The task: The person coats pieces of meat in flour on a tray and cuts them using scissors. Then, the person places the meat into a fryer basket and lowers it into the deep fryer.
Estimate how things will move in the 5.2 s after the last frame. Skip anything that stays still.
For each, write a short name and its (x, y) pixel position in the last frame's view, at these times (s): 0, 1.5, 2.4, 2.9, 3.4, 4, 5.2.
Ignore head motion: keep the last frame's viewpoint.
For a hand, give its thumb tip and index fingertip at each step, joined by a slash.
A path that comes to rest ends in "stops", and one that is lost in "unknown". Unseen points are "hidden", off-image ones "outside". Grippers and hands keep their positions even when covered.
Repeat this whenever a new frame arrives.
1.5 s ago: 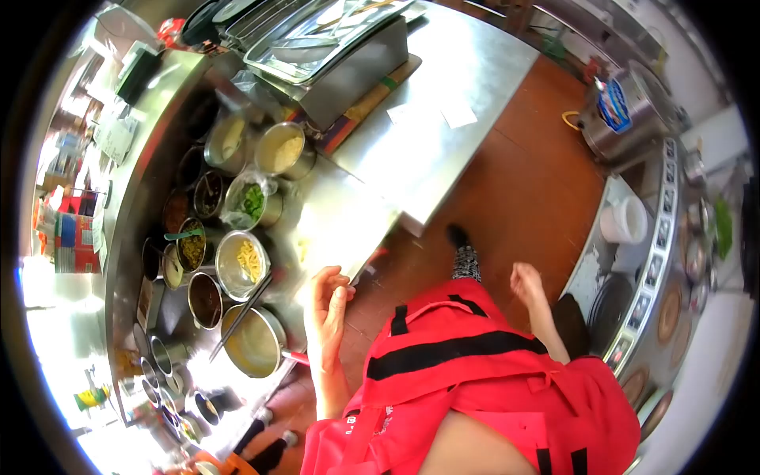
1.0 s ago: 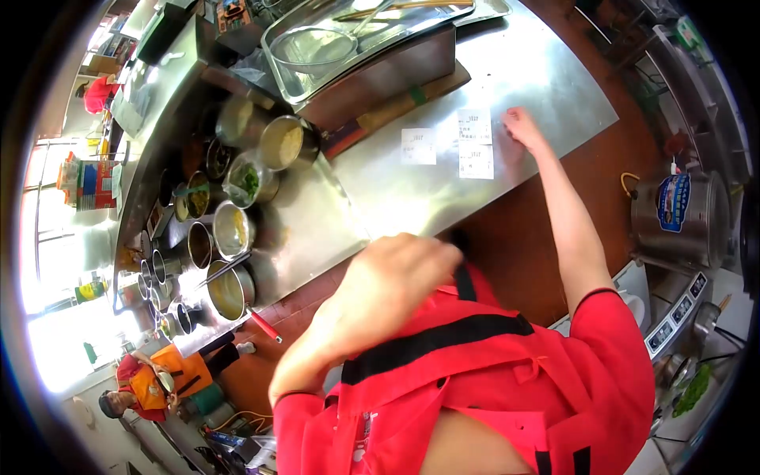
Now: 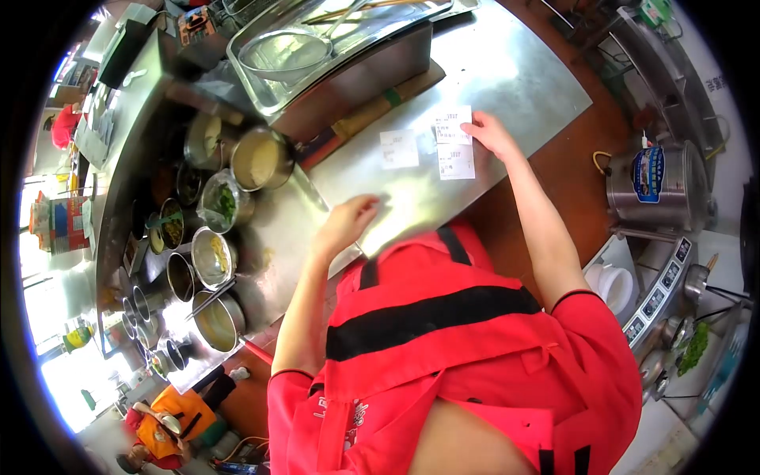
long white order ticket: (454, 142) (364, 216) (351, 194) stops
small white order ticket: (399, 148) (302, 192) (299, 197) (299, 197) hidden hidden hidden
left hand: (374, 211)/(374, 200) (348, 220)/(351, 215) (324, 232)/(325, 220) (365, 244)/(365, 248) (577, 201)/(562, 218) (470, 54)/(441, 46) (475, 26)/(459, 40)
right hand: (462, 126)/(461, 124) (300, 189)/(293, 171) (356, 179)/(348, 170) (485, 200)/(483, 195) (559, 296)/(556, 299) (626, 180)/(623, 182) (556, 13)/(554, 14)

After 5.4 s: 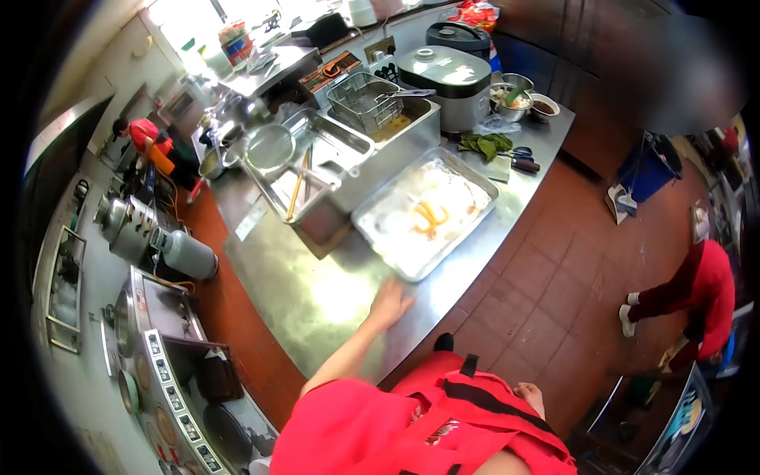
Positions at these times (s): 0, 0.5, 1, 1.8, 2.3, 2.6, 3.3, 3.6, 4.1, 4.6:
orange-handled scissors: (429, 217) (429, 217) (421, 210) (464, 170) (489, 165) (482, 184) (485, 178) stops
left hand: (411, 300)/(400, 284) (414, 357)/(411, 357) (438, 315)/(439, 319) (425, 186)/(414, 174) (390, 202)/(388, 205) (442, 217)/(436, 217) (423, 192)/(413, 196) (421, 186)/(410, 193) (400, 197)/(409, 195) (393, 182)/(403, 186)
right hand: (521, 386)/(518, 384) (502, 188)/(497, 188) (439, 211)/(434, 212) (470, 159)/(466, 164) (498, 163)/(494, 163) (496, 197)/(493, 191) (441, 199)/(440, 190) (437, 203)/(435, 199) (430, 202)/(429, 200) (433, 206)/(426, 203)

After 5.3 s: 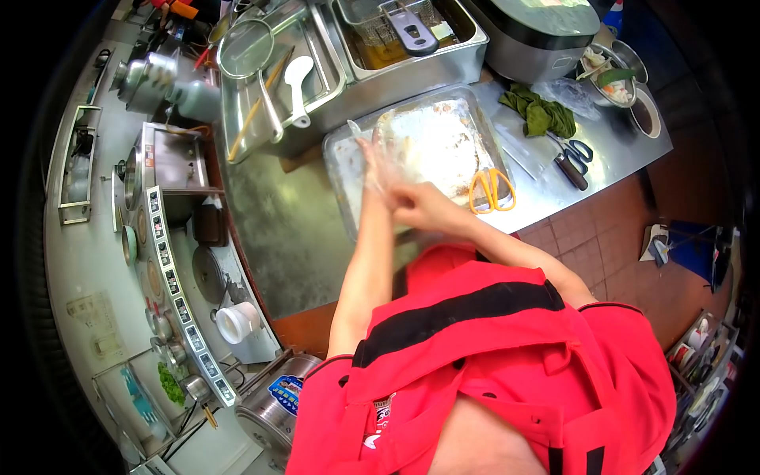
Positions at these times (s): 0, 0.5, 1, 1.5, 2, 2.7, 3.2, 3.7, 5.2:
orange-handled scissors: (490, 185) (490, 185) (490, 185) (490, 185) (490, 185) (490, 185) (490, 185) (490, 185) (500, 203)
flour-coated piece of meat: hidden hidden hidden hidden (387, 158) (387, 158) (387, 158) (387, 158) (400, 168)
left hand: (357, 138)/(384, 128) (431, 147)/(400, 123) (419, 179)/(414, 167) (403, 184)/(399, 168) (416, 167)/(399, 142) (353, 148)/(375, 135) (345, 151)/(358, 140) (402, 147)/(390, 133) (423, 198)/(422, 171)
right hand: (398, 213)/(397, 208) (401, 227)/(401, 223) (419, 193)/(417, 188) (385, 209)/(385, 209) (374, 228)/(376, 226) (387, 234)/(396, 204) (397, 218)/(393, 212) (414, 220)/(409, 218) (505, 216)/(508, 190)

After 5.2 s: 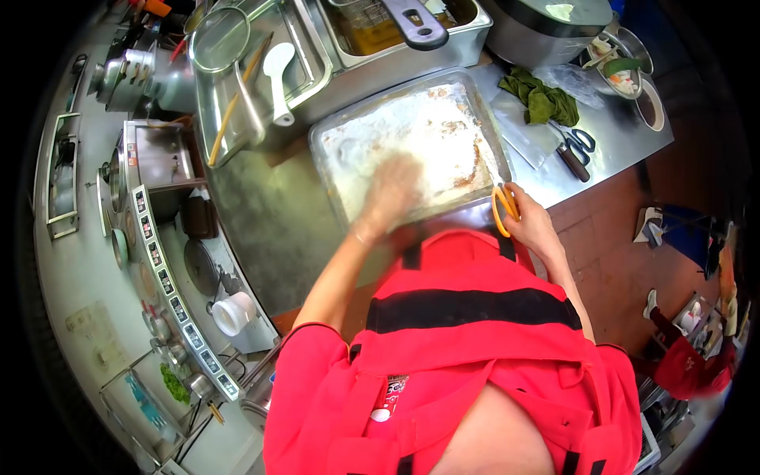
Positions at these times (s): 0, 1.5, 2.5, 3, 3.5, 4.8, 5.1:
orange-handled scissors: (503, 202) (488, 198) (488, 194) (487, 195) (487, 195) (497, 196) (502, 196)
flour-coated piece of meat: (398, 172) (364, 172) (381, 176) (342, 176) (371, 179) (457, 155) (447, 143)
left hand: (420, 192)/(418, 163) (377, 159)/(369, 139) (425, 178)/(413, 156) (374, 170)/(345, 155) (401, 185)/(396, 167) (455, 163)/(455, 143) (429, 148)/(430, 132)
right hand: (507, 213)/(510, 185) (498, 211)/(497, 184) (496, 206)/(496, 179) (495, 205)/(495, 178) (494, 206)/(494, 180) (500, 206)/(503, 179) (507, 206)/(508, 180)

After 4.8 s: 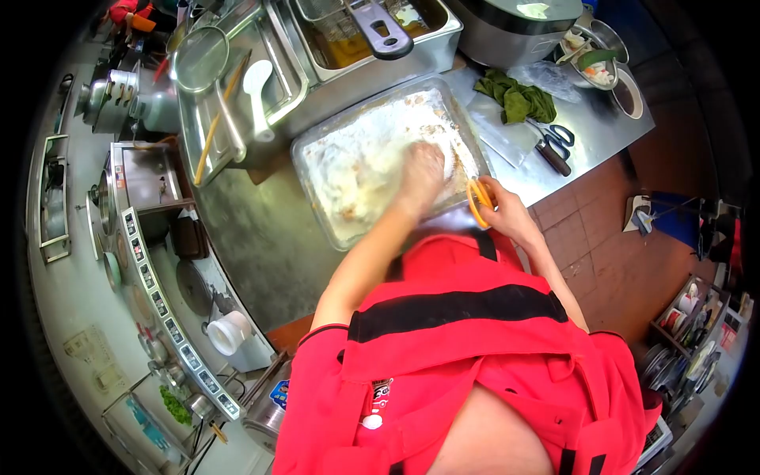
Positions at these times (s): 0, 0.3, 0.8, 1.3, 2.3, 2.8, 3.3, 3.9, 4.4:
flour-coated piece of meat: (432, 159) (418, 145) (393, 160) (396, 156) (386, 157) (390, 165) (396, 155) (404, 153) (387, 163)
left hand: (435, 168)/(433, 148) (408, 155)/(408, 139) (384, 172)/(380, 155) (403, 154)/(387, 126) (393, 151)/(396, 140) (412, 183)/(406, 146) (419, 181)/(413, 138) (437, 179)/(428, 135) (414, 186)/(403, 142)

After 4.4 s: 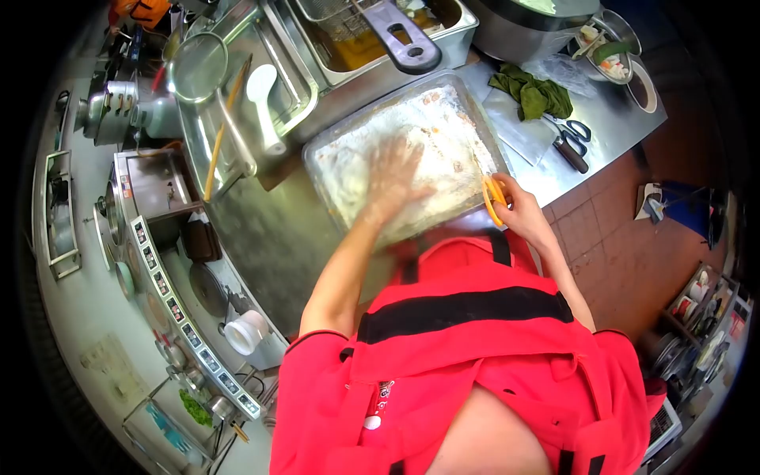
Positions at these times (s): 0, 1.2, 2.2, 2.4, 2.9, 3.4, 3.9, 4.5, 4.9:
orange-handled scissors: (492, 195) (468, 204) (465, 194) (487, 194) (493, 209) (480, 201) (486, 197) stops
flour-coated piece of meat: (404, 166) (404, 152) (401, 168) (405, 166) (397, 165) (402, 160) (406, 154) (414, 154) (413, 153)
left hand: (433, 190)/(420, 144) (420, 160)/(402, 132) (409, 165)/(405, 151) (400, 169)/(395, 156) (375, 167)/(385, 155) (384, 166)/(392, 152) (403, 165)/(402, 148) (416, 167)/(409, 146) (413, 165)/(410, 148)
right hand: (497, 205)/(496, 178) (477, 216)/(469, 191) (469, 203)/(460, 177) (485, 204)/(480, 178) (482, 224)/(477, 193) (461, 205)/(462, 180) (465, 199)/(469, 183) (464, 190)/(471, 174) (464, 191)/(469, 189)

